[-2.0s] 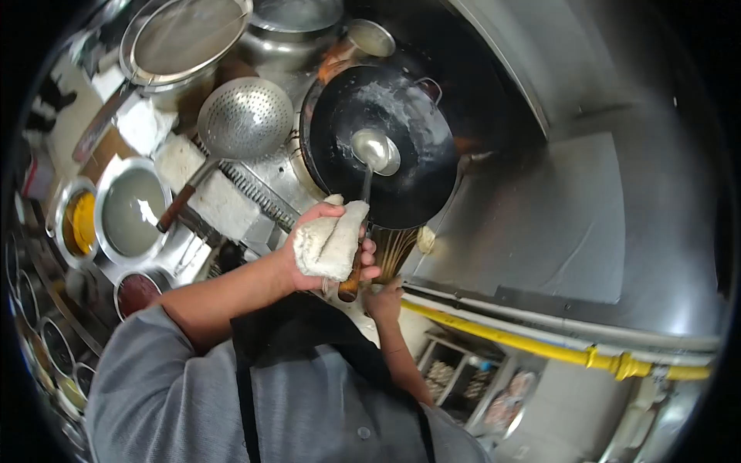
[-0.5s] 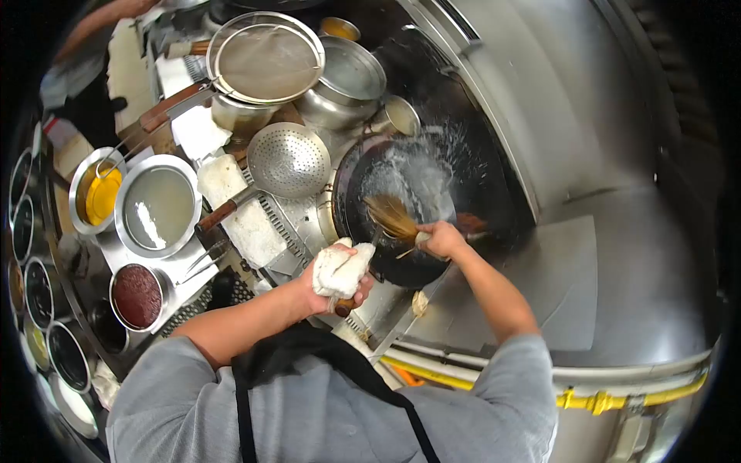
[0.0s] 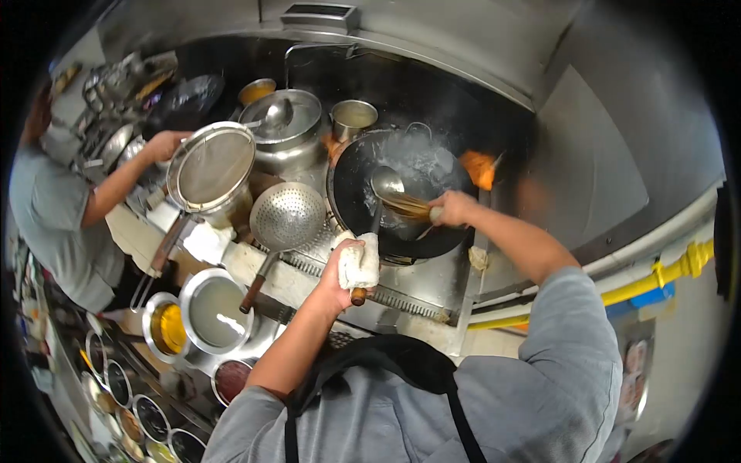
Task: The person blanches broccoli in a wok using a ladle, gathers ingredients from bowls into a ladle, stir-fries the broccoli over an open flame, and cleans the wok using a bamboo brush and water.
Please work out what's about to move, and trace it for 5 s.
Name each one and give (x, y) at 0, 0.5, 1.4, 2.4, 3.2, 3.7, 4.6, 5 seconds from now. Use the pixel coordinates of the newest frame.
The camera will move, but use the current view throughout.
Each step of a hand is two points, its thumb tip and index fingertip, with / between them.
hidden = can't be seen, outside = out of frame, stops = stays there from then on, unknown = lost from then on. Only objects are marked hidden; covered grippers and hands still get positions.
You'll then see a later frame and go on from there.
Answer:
bamboo wok brush: (413, 210) (410, 206) (434, 195) (408, 207) (408, 222) (382, 185) (410, 206) (384, 202)
long steel ladle with wooden handle: (375, 225) (382, 233) (345, 222) (287, 235) stops
folded white cloth: (358, 262) (348, 247) (314, 273) (297, 289) (391, 259) (397, 261) (379, 254) (384, 257)
left hand: (357, 239)/(371, 245) (352, 226)/(374, 240) (321, 285)/(315, 263) (298, 282)/(285, 282) (393, 246)/(400, 249) (397, 248)/(405, 254) (380, 244)/(380, 252) (387, 242)/(394, 249)
right hand: (441, 206)/(437, 197) (439, 209)/(437, 204) (444, 209)/(443, 193) (429, 203)/(424, 191) (433, 233)/(431, 214) (400, 200)/(403, 191) (433, 208)/(431, 201) (410, 222)/(408, 205)

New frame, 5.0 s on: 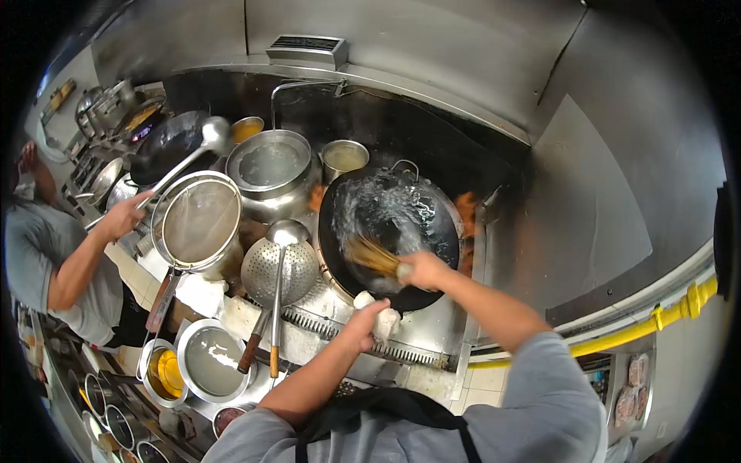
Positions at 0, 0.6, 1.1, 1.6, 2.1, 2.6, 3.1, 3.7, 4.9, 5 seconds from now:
black wok: (389, 237) (391, 236) (393, 239) (394, 240) (398, 240) (399, 242) (396, 242) (378, 260) (446, 257) (442, 260)
bamboo wok brush: (379, 259) (391, 281) (427, 244) (415, 211) (368, 237) (388, 217) (372, 247) (492, 254) (479, 288) (444, 285)
folded white cloth: (381, 317) (390, 318) (403, 324) (405, 323) (390, 320) (389, 320) (374, 317) (334, 333) (404, 349) (401, 351)
left hand: (384, 303)/(391, 308) (389, 307)/(393, 308) (399, 312)/(404, 313) (403, 310)/(409, 312) (387, 308)/(396, 309) (389, 309)/(393, 313) (372, 307)/(375, 312) (337, 321)/(335, 327) (411, 360)/(388, 341) (406, 359)/(385, 341)
right hand: (406, 280)/(404, 261) (414, 287)/(404, 265) (441, 255)/(439, 251) (431, 240)/(432, 233) (393, 256)/(387, 240) (404, 240)/(401, 228) (399, 268)/(395, 248) (506, 290)/(509, 277) (472, 300)/(463, 297) (442, 323)/(440, 312)

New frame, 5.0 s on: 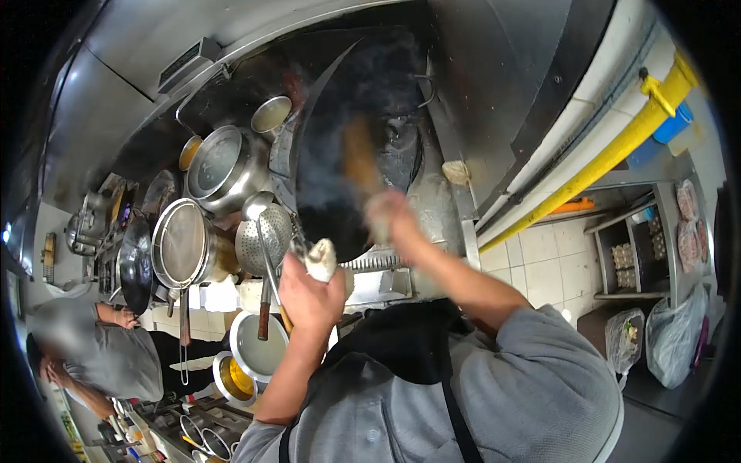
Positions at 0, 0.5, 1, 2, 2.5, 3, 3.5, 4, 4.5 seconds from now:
black wok: (353, 150) (340, 164) (343, 157) (340, 156) stops
bamboo wok brush: (365, 174) outside (369, 100) (302, 191) (308, 163) (350, 84) (352, 108) (324, 130) (359, 106)
folded white cloth: (322, 260) (334, 240) (351, 234) (357, 233) (358, 236) (350, 241) (306, 291) stops
left hand: (329, 266)/(300, 257) (317, 231)/(326, 236) (331, 225)/(343, 230) (339, 224)/(348, 223) (341, 226)/(352, 228) (333, 223)/(347, 234) (307, 283)/(273, 277) (288, 305)/(265, 292) (261, 315)/(248, 304)
right hand: (383, 212)/(381, 201) (321, 24)/outside (390, 122)/(389, 111) (332, 193)/(331, 180) (330, 175)/(329, 161) (352, 121)/(363, 119) (355, 143)/(364, 131) (333, 157)/(332, 134) (369, 126)/(374, 113)

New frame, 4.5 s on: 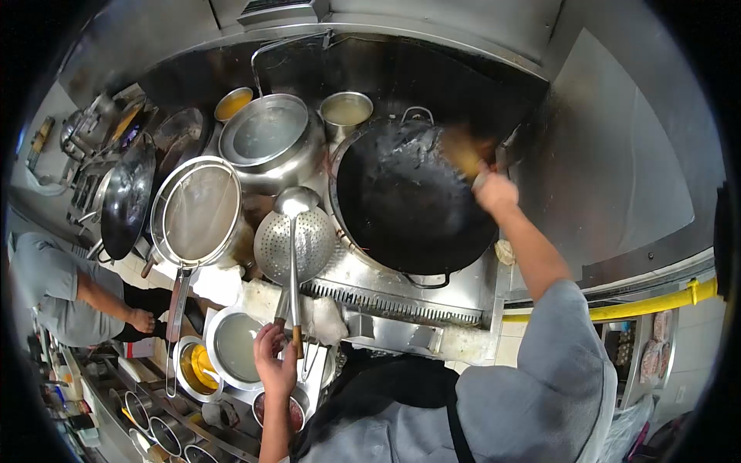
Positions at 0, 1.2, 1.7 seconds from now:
bamboo wok brush: (468, 161) (539, 183) hidden
left hand: (293, 343)/(280, 327) (431, 304)/(432, 283) (415, 360)/(396, 341)
right hand: (470, 187)/(477, 174) (527, 227)/(535, 214) (464, 348)/(471, 320)

